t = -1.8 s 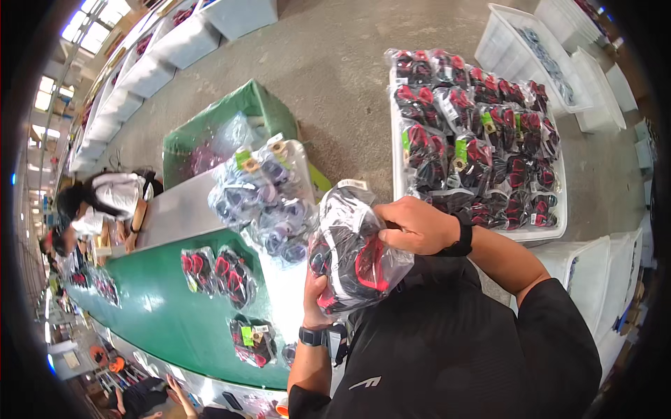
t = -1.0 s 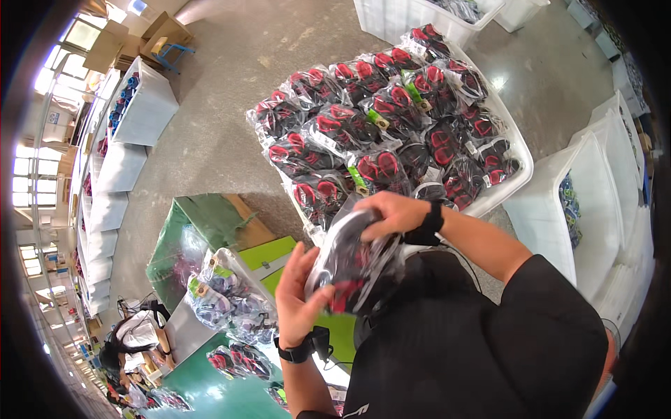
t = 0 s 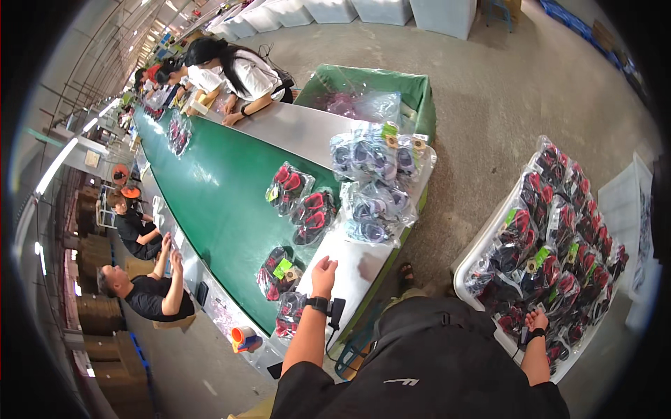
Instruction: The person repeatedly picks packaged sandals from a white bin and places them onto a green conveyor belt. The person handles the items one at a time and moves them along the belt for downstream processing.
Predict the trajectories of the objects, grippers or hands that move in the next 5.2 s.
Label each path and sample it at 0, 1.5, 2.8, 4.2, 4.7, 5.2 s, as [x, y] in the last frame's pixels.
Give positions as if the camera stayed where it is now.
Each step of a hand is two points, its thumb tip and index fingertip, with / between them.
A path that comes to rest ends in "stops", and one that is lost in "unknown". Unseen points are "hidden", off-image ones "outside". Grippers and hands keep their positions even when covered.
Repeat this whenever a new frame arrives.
bagged black and red sandals: [280, 273] [293, 279] [296, 286] [339, 302] [343, 312] [445, 309]
bagged black and red sandals: [313, 217] [314, 217] [295, 239] [391, 252] [430, 266] [529, 307]
left hand: [336, 261]/[328, 256] [288, 283]/[276, 276] [271, 284]/[279, 279] [335, 253]/[353, 251] [361, 257]/[377, 254] [462, 275]/[467, 263]
right hand: [540, 307]/[536, 309] [328, 209]/[338, 196] [299, 244]/[312, 233] [438, 264]/[428, 243] [482, 280]/[464, 263] [549, 324]/[550, 293]

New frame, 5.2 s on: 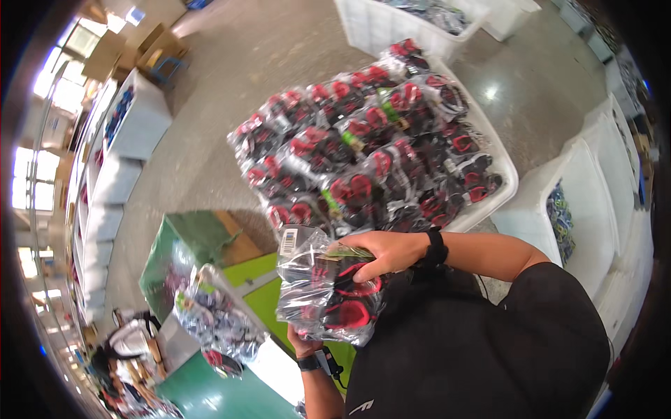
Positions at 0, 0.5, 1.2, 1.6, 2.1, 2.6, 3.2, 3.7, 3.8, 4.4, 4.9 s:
bagged black and red sandals: [340, 321] [361, 217] [424, 143] stops
bagged black and red sandals: [330, 288] [468, 176] [459, 124] stops
bagged black and red sandals: [222, 362] [222, 362] [222, 362] [222, 362] [222, 362] [230, 346] [224, 379] [239, 388] [241, 392] [227, 402] [223, 406]
left hand: [290, 317]/[293, 296] [372, 229]/[358, 191] [371, 208]/[375, 193] [333, 334]/[324, 328] [298, 362]/[291, 361] [249, 345]/[256, 350] [239, 386]/[241, 382] [242, 392]/[242, 374] [246, 389]/[248, 369] [249, 409]/[247, 379] [255, 403]/[239, 384]
right hand: [356, 279]/[333, 249] [497, 175]/[483, 155] [470, 157]/[460, 142] [421, 175]/[408, 155] [401, 171]/[396, 159] [371, 237]/[365, 223] [311, 264]/[303, 257] [234, 358]/[238, 348] [237, 375]/[235, 357] [231, 373]/[227, 360] [241, 378]/[218, 354]

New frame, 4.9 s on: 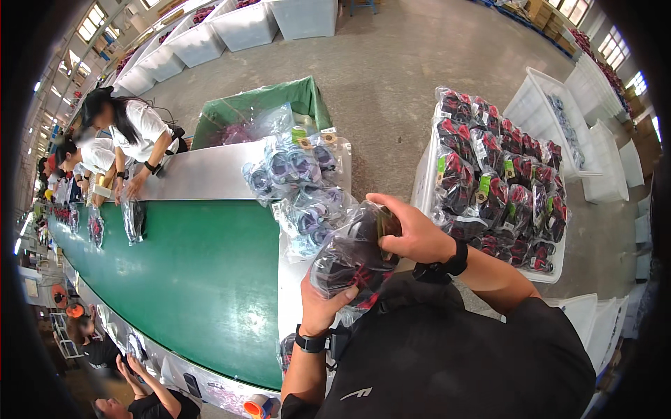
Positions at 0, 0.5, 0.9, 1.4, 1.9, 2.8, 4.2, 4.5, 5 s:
bagged black and red sandals: [354, 257] [375, 251] [414, 245] [509, 244] [529, 260] [551, 260] stops
bagged black and red sandals: hidden hidden hidden hidden hidden [239, 335] [234, 332] [240, 312] [308, 283]
left hand: [357, 289]/[341, 254] [374, 287]/[355, 247] [398, 285]/[384, 240] [487, 262]/[480, 236] [479, 249]/[472, 236] [371, 336]/[358, 336] [239, 334]/[228, 336] [238, 320]/[246, 317] [284, 297]/[293, 285]
right hand: [383, 242]/[371, 199] [415, 235]/[395, 188] [462, 238]/[442, 184] [512, 252]/[511, 208] [544, 260]/[535, 260] [530, 265]/[530, 267] [450, 250]/[447, 238] [436, 251]/[433, 239] [405, 255]/[400, 245]

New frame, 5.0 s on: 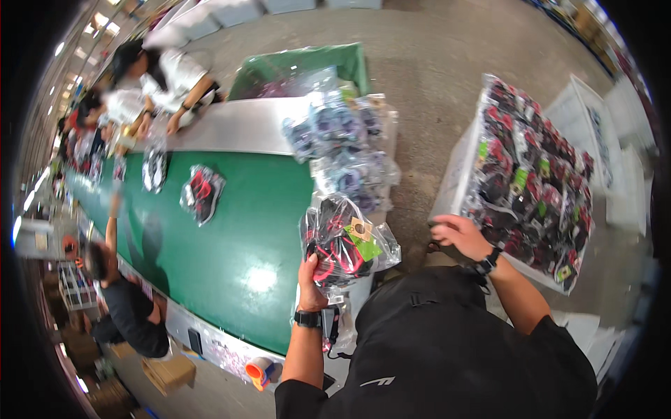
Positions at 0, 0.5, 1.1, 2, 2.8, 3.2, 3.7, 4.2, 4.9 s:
bagged black and red sandals: [346, 243] [466, 218] [524, 218] [558, 255] stops
bagged black and red sandals: [202, 194] [202, 194] [202, 194] [202, 194] [202, 194] [202, 194] [222, 190] [239, 183] [308, 201]
left hand: [314, 257]/[323, 246] [437, 230]/[423, 210] [506, 218]/[495, 203] [452, 229]/[445, 226] [356, 252]/[347, 247] [274, 227]/[274, 228] [233, 194]/[220, 219] [248, 193]/[239, 207] [293, 227]/[305, 215]
right hand: [442, 231]/[437, 221] [485, 236]/[476, 214] [534, 219]/[517, 210] [554, 275]/[554, 273] [505, 261]/[503, 262] [492, 247]/[490, 247] [500, 280]/[502, 279] [493, 252]/[492, 248] [456, 227]/[452, 223]

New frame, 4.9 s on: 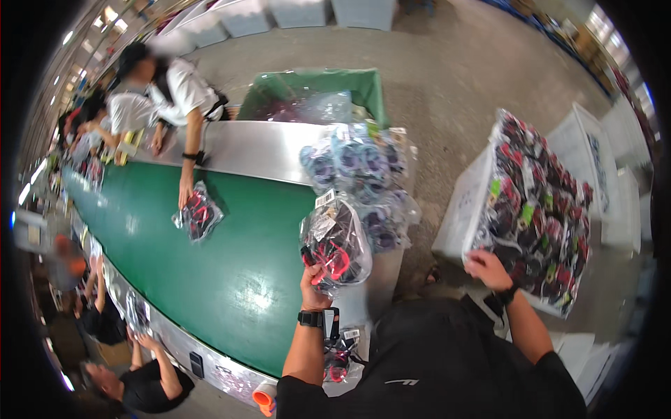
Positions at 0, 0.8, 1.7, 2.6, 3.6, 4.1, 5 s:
bagged black and red sandals: [335, 243] [485, 260] [555, 263] [534, 275] hidden hidden hidden
bagged black and red sandals: [199, 212] [199, 212] [199, 212] [199, 212] [199, 212] [199, 212] [241, 211]
left hand: [314, 265]/[325, 252] [430, 272]/[426, 245] [518, 254]/[501, 226] [455, 260]/[447, 247] [377, 347]/[368, 341] [297, 293]/[289, 290] [257, 220]/[235, 224]
right hand: [471, 265]/[466, 261] [528, 234]/[517, 226] [564, 239]/[551, 236] [541, 292]/[536, 292] [497, 256]/[497, 260] [481, 259]/[480, 262] [487, 298]/[487, 297]

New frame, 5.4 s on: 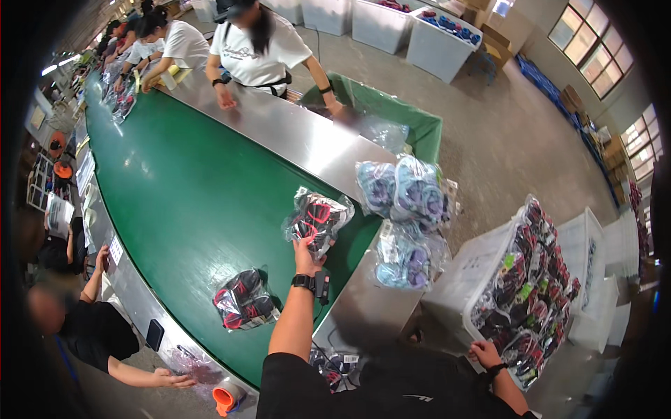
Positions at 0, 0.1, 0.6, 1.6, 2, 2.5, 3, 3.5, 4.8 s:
bagged black and red sandals: [318, 220] [330, 231] [401, 271] [496, 335] [505, 331] stops
bagged black and red sandals: [246, 300] [246, 300] [246, 300] [246, 300] [246, 300] [246, 300] [263, 315] [288, 274] [404, 323]
left hand: [309, 238]/[308, 233] [315, 249]/[322, 241] [355, 296]/[366, 284] [423, 309]/[417, 300] [380, 317]/[373, 306] [298, 317]/[289, 309] [246, 325]/[249, 328] [277, 297]/[275, 304] [404, 310]/[403, 310]
right hand: [473, 347]/[471, 347] [471, 347]/[469, 347] [474, 330]/[470, 331] [502, 352]/[496, 351] [481, 353]/[473, 358] [468, 353]/[464, 357] [471, 334]/[468, 336] [473, 347]/[470, 349] [488, 306]/[474, 305]

